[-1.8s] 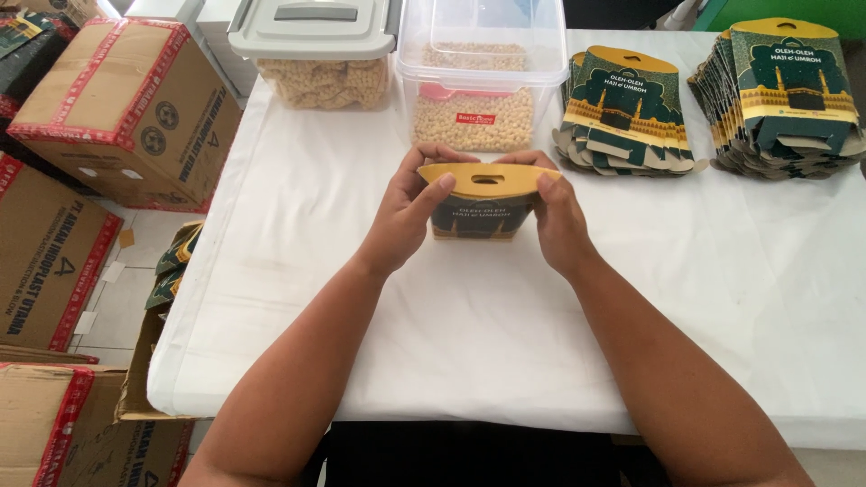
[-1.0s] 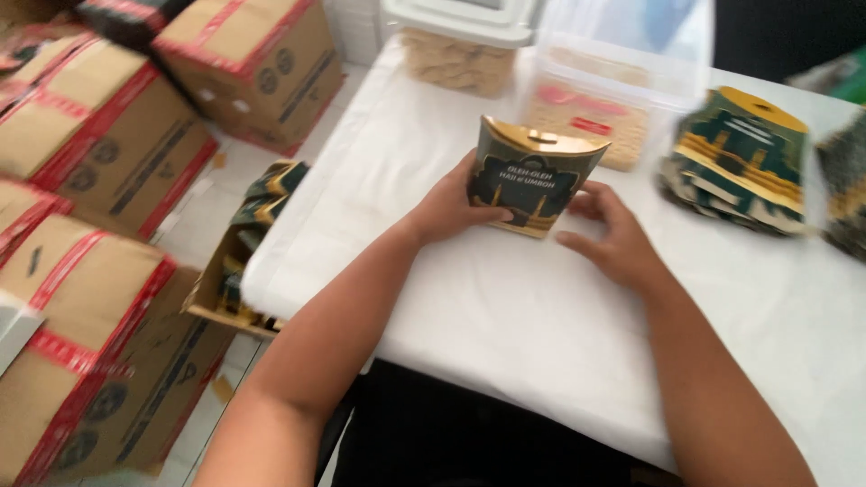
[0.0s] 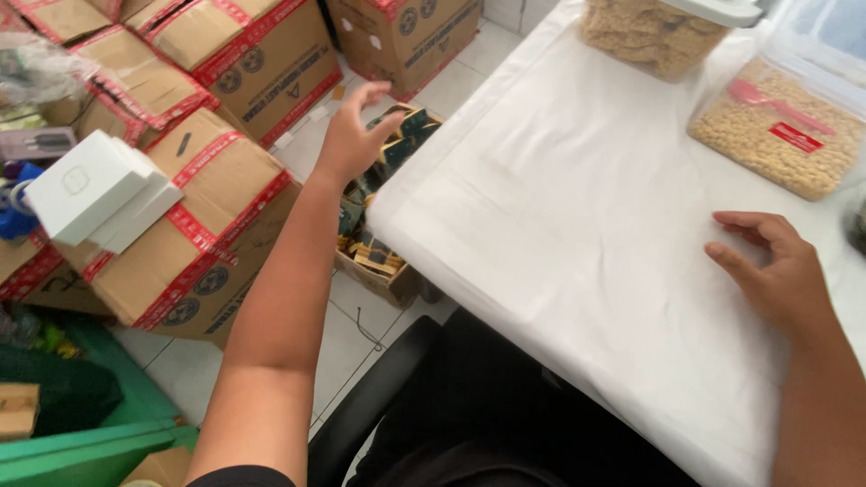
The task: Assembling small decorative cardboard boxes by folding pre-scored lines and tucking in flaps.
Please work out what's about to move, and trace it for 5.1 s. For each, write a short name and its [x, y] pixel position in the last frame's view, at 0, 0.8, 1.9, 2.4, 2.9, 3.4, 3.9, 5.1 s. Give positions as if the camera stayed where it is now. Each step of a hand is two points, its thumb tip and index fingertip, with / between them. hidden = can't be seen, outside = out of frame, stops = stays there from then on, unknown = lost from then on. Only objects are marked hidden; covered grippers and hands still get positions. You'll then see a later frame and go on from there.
green and gold gift box: hidden outside [865, 184] [839, 160] outside [865, 196] outside outside
left hand: [402, 117]/[391, 90] [732, 265]/[750, 234] [693, 127]/[760, 162] [780, 162]/[782, 161] [802, 282]/[836, 128] [788, 282]/[831, 150] [797, 238]/[847, 194] [814, 255]/outside
right hand: [710, 247]/[719, 219] outside outside outside outside [865, 233]/outside outside [800, 258]/[861, 248]

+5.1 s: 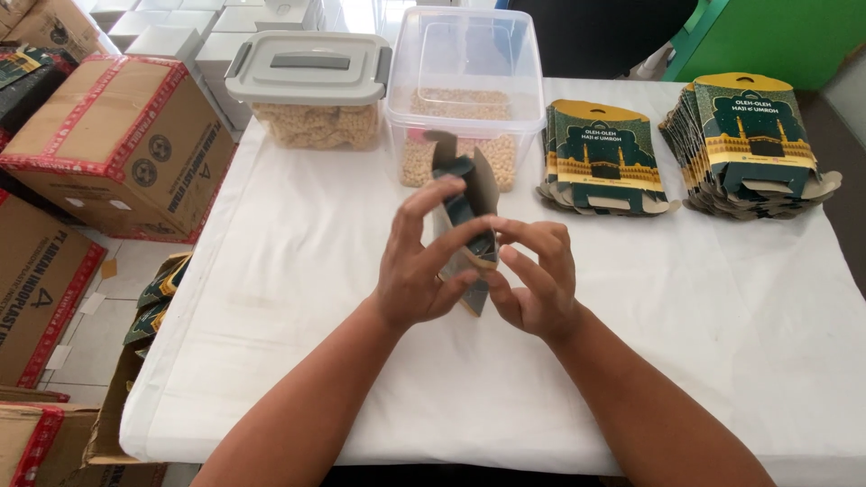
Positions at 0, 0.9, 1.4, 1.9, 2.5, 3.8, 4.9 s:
green and gold gift box: [467, 223] [493, 220] [492, 218] [493, 220] [474, 220] [471, 228] [479, 225]
left hand: [480, 277]/[491, 218] [489, 268]/[490, 234] [490, 275]/[487, 250] [489, 272]/[480, 257] [443, 240]/[411, 168] [484, 303]/[497, 227] [481, 272]/[446, 237]
right hand: [486, 274]/[500, 257] [493, 261]/[504, 240] [491, 261]/[490, 243] [490, 263]/[498, 252] [500, 246]/[525, 234] [487, 277]/[484, 249] [499, 256]/[496, 242]

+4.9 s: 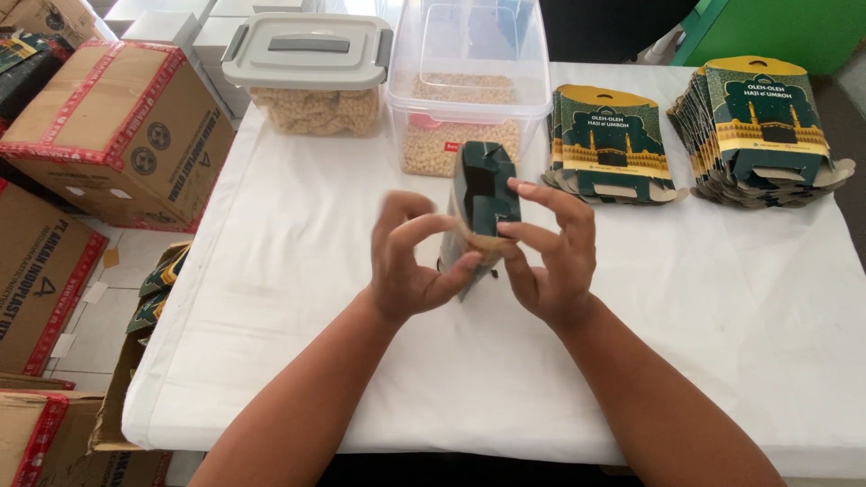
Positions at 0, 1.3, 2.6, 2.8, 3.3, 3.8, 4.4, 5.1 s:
green and gold gift box: [482, 214] [505, 210] [495, 200] [477, 202] [473, 207] [455, 189] [471, 191] [464, 203]
left hand: [484, 262]/[448, 226] [471, 225]/[477, 203] [467, 216]/[476, 186] [459, 209]/[469, 183] [474, 224]/[480, 212] [465, 208]/[465, 202] [446, 199]/[442, 176] [441, 212]/[411, 158]
right hand: [502, 245]/[500, 231] [486, 221]/[503, 216] [508, 216]/[506, 193] [497, 221]/[490, 188] [485, 218]/[488, 198] [474, 231]/[494, 185] [509, 205]/[527, 175] [465, 259]/[501, 203]

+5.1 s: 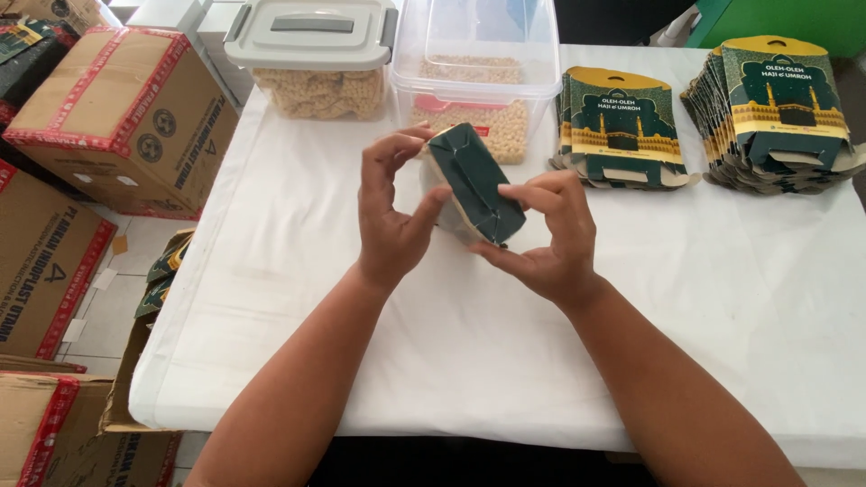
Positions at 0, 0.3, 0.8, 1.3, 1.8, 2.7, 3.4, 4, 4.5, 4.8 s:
green and gold gift box: [471, 185] [484, 196] [493, 201] [491, 202] [488, 175] [492, 214] [496, 146] [507, 186] [469, 185] [461, 178]
left hand: [447, 194]/[418, 138] [504, 284]/[473, 153] [506, 256]/[497, 211] [506, 251]/[481, 202] [503, 248]/[490, 164] [487, 256]/[470, 192] [451, 180]/[417, 133] [462, 179]/[403, 120] [500, 231]/[412, 122] [490, 218]/[404, 121]
right hand: [471, 243]/[509, 186] [490, 287]/[500, 200] [492, 230]/[536, 168] [506, 209]/[534, 163] [491, 217]/[551, 145] [485, 244]/[514, 199] [520, 172]/[622, 114] [527, 173]/[572, 132] [530, 197]/[512, 153] [527, 174]/[526, 170]

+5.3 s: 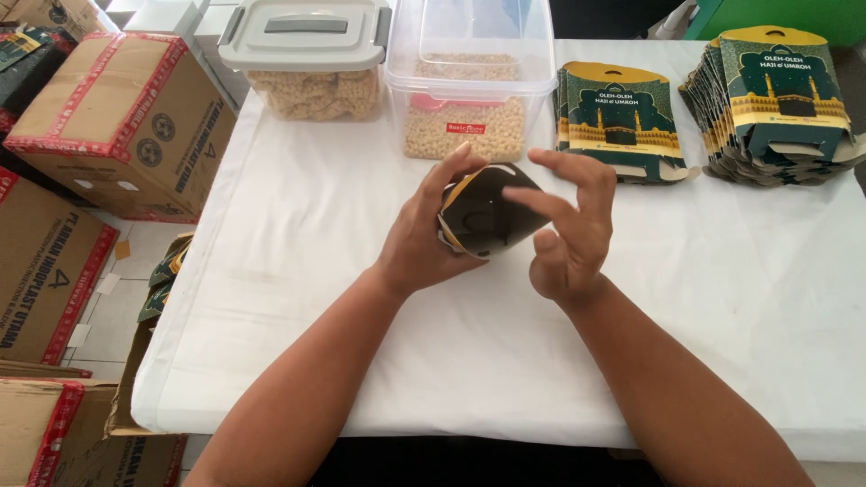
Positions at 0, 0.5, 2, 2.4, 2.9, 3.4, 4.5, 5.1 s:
green and gold gift box: [490, 210] [472, 207] [473, 199] [471, 203] [470, 202] [473, 201] [182, 217] [137, 302]
left hand: [502, 248]/[461, 147] [441, 193]/[435, 134] [431, 187]/[446, 174] [439, 181]/[434, 202] [439, 178]/[432, 200] [426, 169]/[438, 155] [145, 261]/[97, 227] [92, 299]/[108, 281]
right hand: [542, 240]/[505, 201] [516, 203]/[516, 192] [495, 203]/[517, 171] [493, 205]/[517, 191] [508, 202]/[505, 189] [521, 182]/[527, 180] [466, 248]/[460, 225] [466, 250]/[460, 229]

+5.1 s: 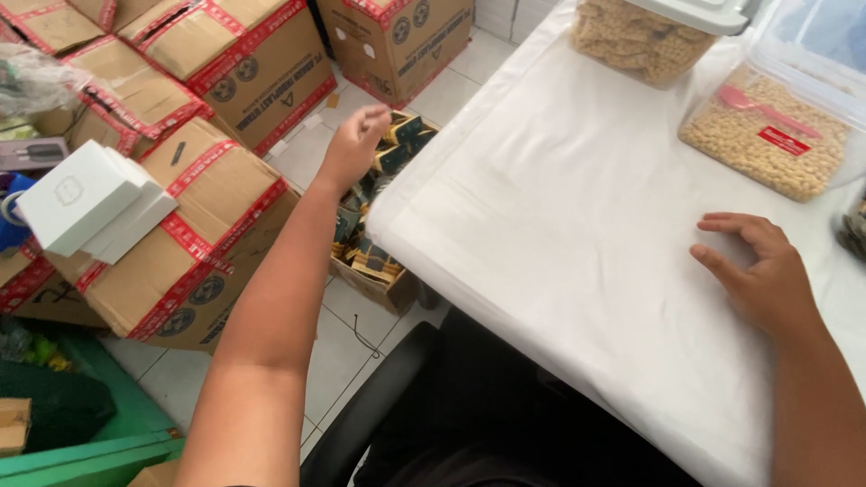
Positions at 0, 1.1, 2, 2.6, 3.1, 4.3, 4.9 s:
green and gold gift box: hidden outside outside [763, 163] [830, 182] [857, 200] [842, 183]
left hand: [390, 119]/[389, 112] [726, 251]/[744, 233] [737, 171]/[764, 202] [669, 170]/[715, 127] [775, 228]/[774, 156] [780, 218]/[809, 197] [780, 172]/[800, 168]
right hand: [694, 250]/[700, 228] outside outside outside [791, 226]/[850, 185] [819, 235]/[847, 203] [839, 251]/[837, 214]

